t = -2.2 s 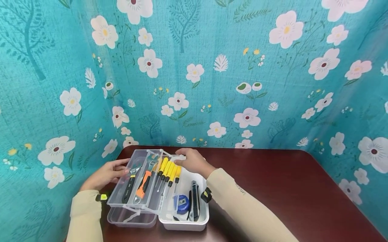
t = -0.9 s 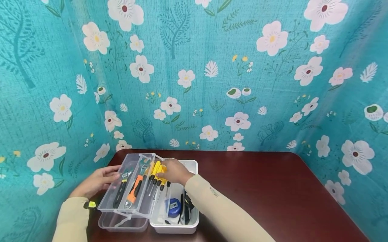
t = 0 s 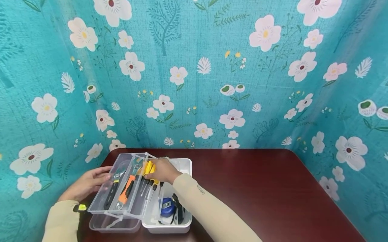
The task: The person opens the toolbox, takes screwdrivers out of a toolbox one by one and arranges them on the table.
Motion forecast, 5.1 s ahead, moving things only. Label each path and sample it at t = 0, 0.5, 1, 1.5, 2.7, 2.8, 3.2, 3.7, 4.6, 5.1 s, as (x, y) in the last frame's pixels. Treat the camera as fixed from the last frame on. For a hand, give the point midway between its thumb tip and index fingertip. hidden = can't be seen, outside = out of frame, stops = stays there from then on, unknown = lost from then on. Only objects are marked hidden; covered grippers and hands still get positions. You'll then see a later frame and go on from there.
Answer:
yellow and black screwdriver: (149, 175) (149, 175) (149, 174) (153, 173) (156, 166) (156, 165) (156, 165) (157, 165) (171, 165) (177, 164)
right hand: (150, 170) (152, 171) (151, 165) (155, 160) (160, 154) (160, 154) (161, 153) (161, 152) (175, 150) (181, 149)

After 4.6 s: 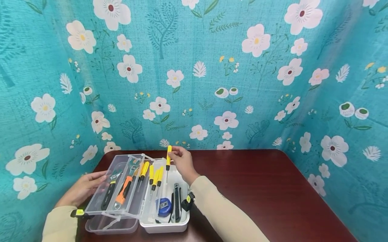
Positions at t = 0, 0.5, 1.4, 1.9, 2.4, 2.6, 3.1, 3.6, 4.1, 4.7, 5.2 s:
yellow and black screwdriver: (168, 165) (175, 164) (188, 166) (194, 169) (199, 169) (201, 170) (205, 176) (209, 178) (211, 179) (210, 182) (210, 184)
right hand: (172, 150) (178, 149) (192, 152) (197, 155) (204, 156) (206, 157) (209, 162) (213, 164) (215, 167) (212, 170) (212, 172)

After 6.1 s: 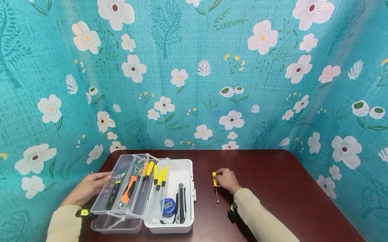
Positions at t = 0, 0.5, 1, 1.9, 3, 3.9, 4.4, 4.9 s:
right hand: (218, 176) (218, 175) (219, 176) (210, 168) (187, 158) (164, 161) (156, 164) (154, 167)

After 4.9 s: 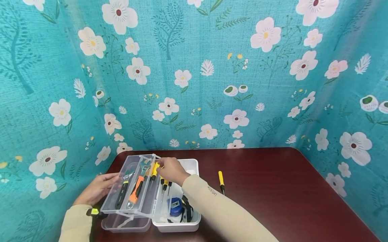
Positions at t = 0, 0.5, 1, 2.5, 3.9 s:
right hand: (160, 167) (160, 170) (159, 178) (163, 169) (163, 159)

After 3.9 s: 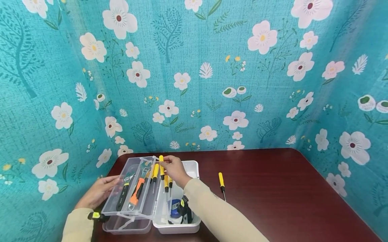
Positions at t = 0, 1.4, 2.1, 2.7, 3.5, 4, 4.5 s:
yellow and black screwdriver: (162, 175) (174, 173) (181, 172) (188, 172) (198, 171) (202, 171) (208, 172)
right hand: (163, 161) (173, 157) (180, 156) (189, 156) (199, 155) (204, 156) (210, 156)

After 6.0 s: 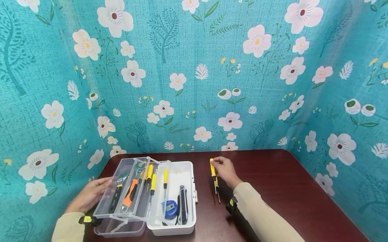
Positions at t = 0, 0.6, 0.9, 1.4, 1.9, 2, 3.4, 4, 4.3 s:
yellow and black screwdriver: (214, 176) (216, 179) (219, 180) (220, 182) (221, 184) (221, 185) (221, 188) stops
right hand: (215, 162) (218, 165) (219, 166) (221, 168) (221, 169) (221, 170) (223, 174) stops

